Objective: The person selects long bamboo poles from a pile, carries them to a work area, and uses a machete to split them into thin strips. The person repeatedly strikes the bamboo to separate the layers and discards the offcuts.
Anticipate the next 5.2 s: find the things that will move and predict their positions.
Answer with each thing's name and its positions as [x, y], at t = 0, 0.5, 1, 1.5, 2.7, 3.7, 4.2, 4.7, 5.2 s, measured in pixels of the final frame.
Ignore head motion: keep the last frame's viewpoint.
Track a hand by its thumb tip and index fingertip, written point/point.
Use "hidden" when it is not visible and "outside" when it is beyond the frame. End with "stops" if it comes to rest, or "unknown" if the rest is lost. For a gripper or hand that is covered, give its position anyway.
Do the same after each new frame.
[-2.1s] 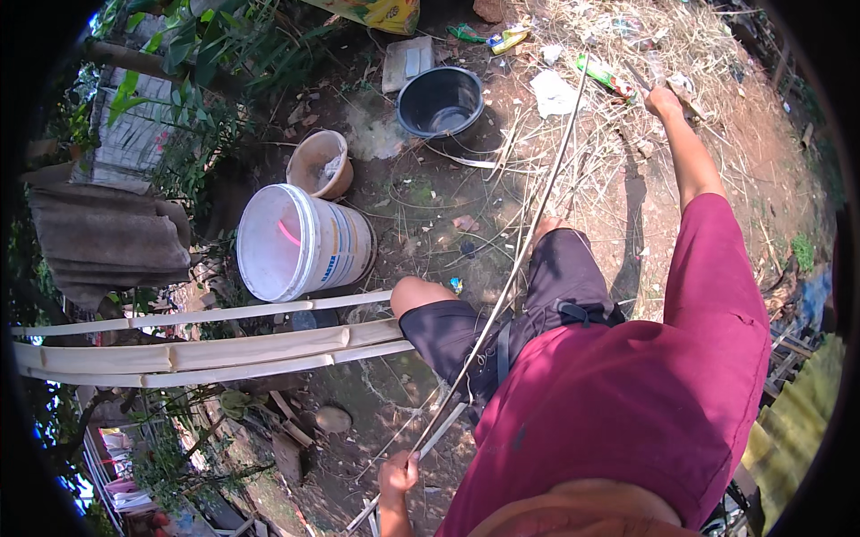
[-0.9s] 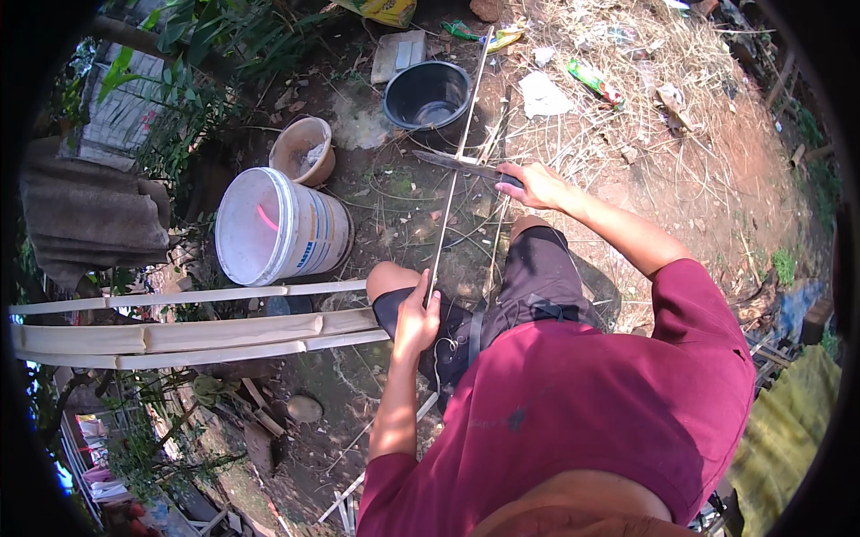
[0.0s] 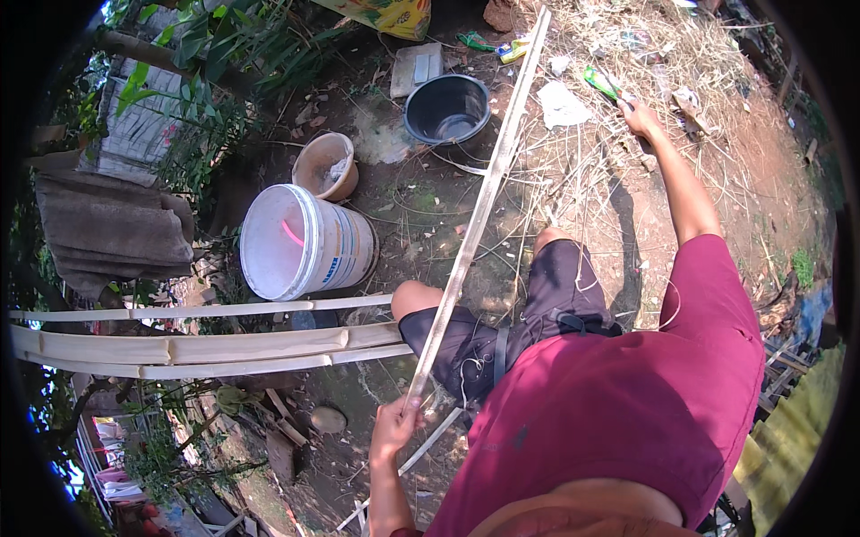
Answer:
machete with dark handle: [613, 89] [474, 219] [477, 162] [545, 75] [491, 212] [566, 195] [578, 145] [543, 123] [470, 343]
long thin bamboo strip: [477, 222] [474, 182] [466, 201] [489, 219] [474, 223] [429, 260] [422, 244] [463, 361] [462, 402]
long thin bamboo strip: [433, 438] [433, 438] [433, 438] [433, 438] [433, 438] [433, 438] [433, 438] [433, 438] [459, 389]
left hand: [421, 399]/[422, 397] [460, 261]/[463, 283] [452, 295]/[455, 315] [429, 385]/[431, 402] [458, 242]/[470, 268] [417, 280]/[427, 309] [410, 290]/[425, 316] [487, 286]/[493, 301] [467, 384]/[458, 389]
right hand: [617, 104]/[624, 101] [530, 214]/[524, 189] [528, 167]/[525, 145] [570, 99]/[574, 87] [541, 221]/[535, 196] [579, 215]/[579, 217] [599, 149]/[610, 150] [562, 181]/[569, 175] [532, 323]/[519, 310]

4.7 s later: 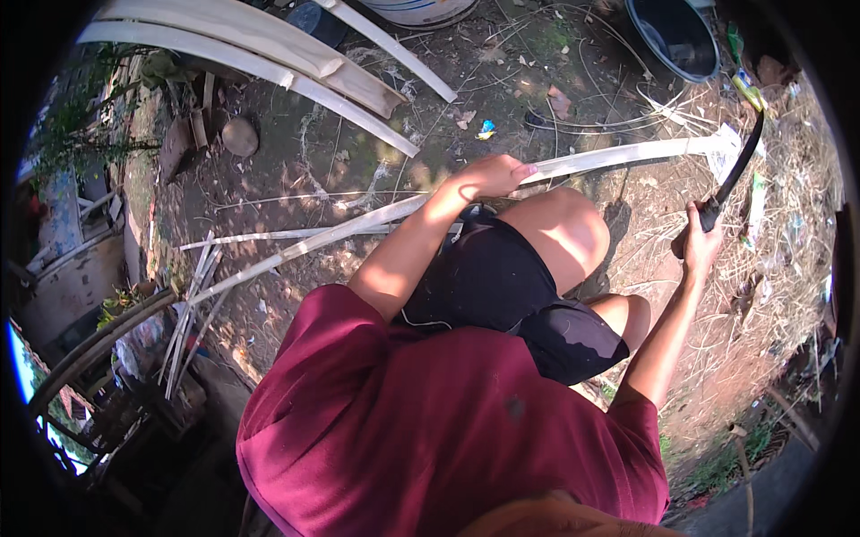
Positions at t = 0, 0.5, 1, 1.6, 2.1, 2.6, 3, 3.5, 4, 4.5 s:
machete with dark handle: [736, 168] [449, 185] [435, 181] [626, 372] hidden [78, 437] [131, 400] [146, 414] [150, 449] [148, 432]
long thin bamboo strip: [430, 201] [382, 225] [375, 216] [279, 308] [131, 384] [97, 432] [139, 411] [152, 425] [154, 467] [171, 459]
long thin bamboo strip: [302, 234] [408, 230] [389, 220] [84, 446] hidden hidden [110, 485] [121, 469] [127, 477] [154, 473]
left hand: [533, 170]/[517, 183] [403, 213]/[390, 208] [379, 205]/[397, 208] [239, 249]/[279, 235] [125, 324]/[143, 330] [88, 456]/[103, 403] [219, 499]/[218, 483] [194, 479]/[205, 469] [144, 462]/[148, 451] [166, 450]/[166, 445]
right hand: [687, 205]/[693, 209] [518, 237]/[521, 213] [492, 206]/[497, 184] unknown

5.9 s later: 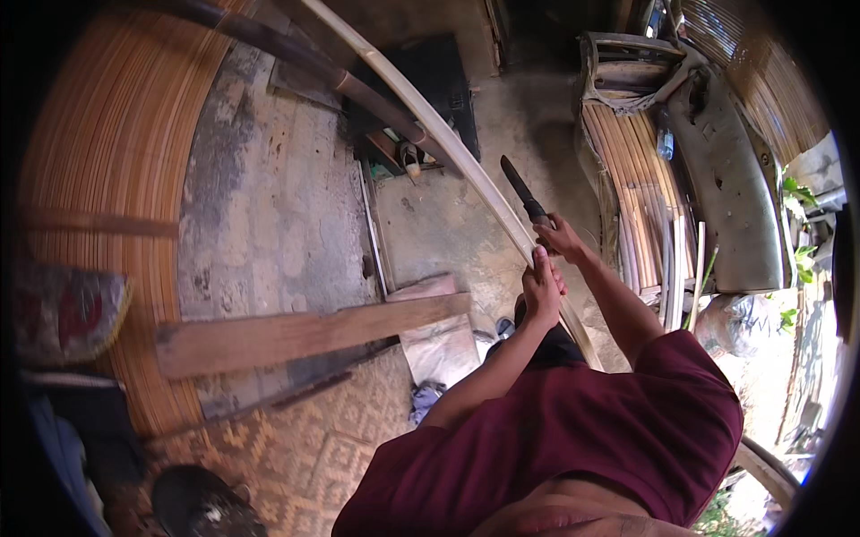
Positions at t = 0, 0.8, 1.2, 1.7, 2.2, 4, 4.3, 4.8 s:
long thin bamboo strip: [497, 204] [362, 101] [328, 97] [368, 92] [496, 152] outside outside outside
long thin bamboo strip: [503, 207] [366, 101] [328, 100] [364, 94] [493, 155] outside outside outside
left hand: [539, 249]/[550, 269] [461, 167]/[461, 171] [446, 166]/[450, 169] [442, 151]/[456, 169] [498, 123]/[496, 142] [607, 535]/[614, 527] outside outside
right hand: [538, 224]/[541, 226] [442, 143]/[453, 141] [435, 129]/[447, 123] [460, 176]/[472, 176] [496, 172]/[513, 174] outside/[523, 532] outside outside

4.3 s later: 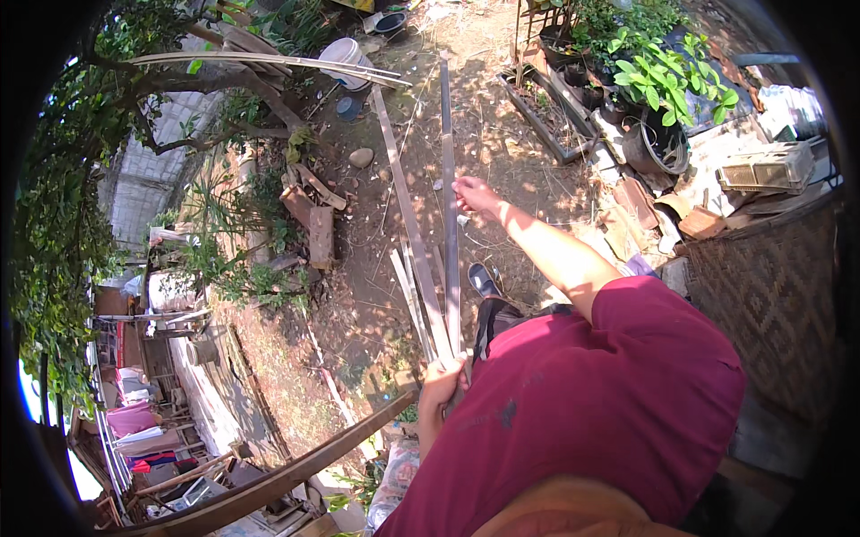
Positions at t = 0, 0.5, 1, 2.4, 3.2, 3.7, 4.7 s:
long thin bamboo strip: [423, 275] [356, 135] [370, 13] outside outside outside outside
long thin bamboo strip: [451, 268] [371, 127] [379, 11] outside outside outside outside
left hand: [465, 351]/[465, 369] [376, 172]/[377, 185] [376, 35]/[376, 42] outside outside outside outside
right hand: [453, 181]/[453, 186] [489, 152]/[499, 157] [479, 76]/[486, 81] unknown

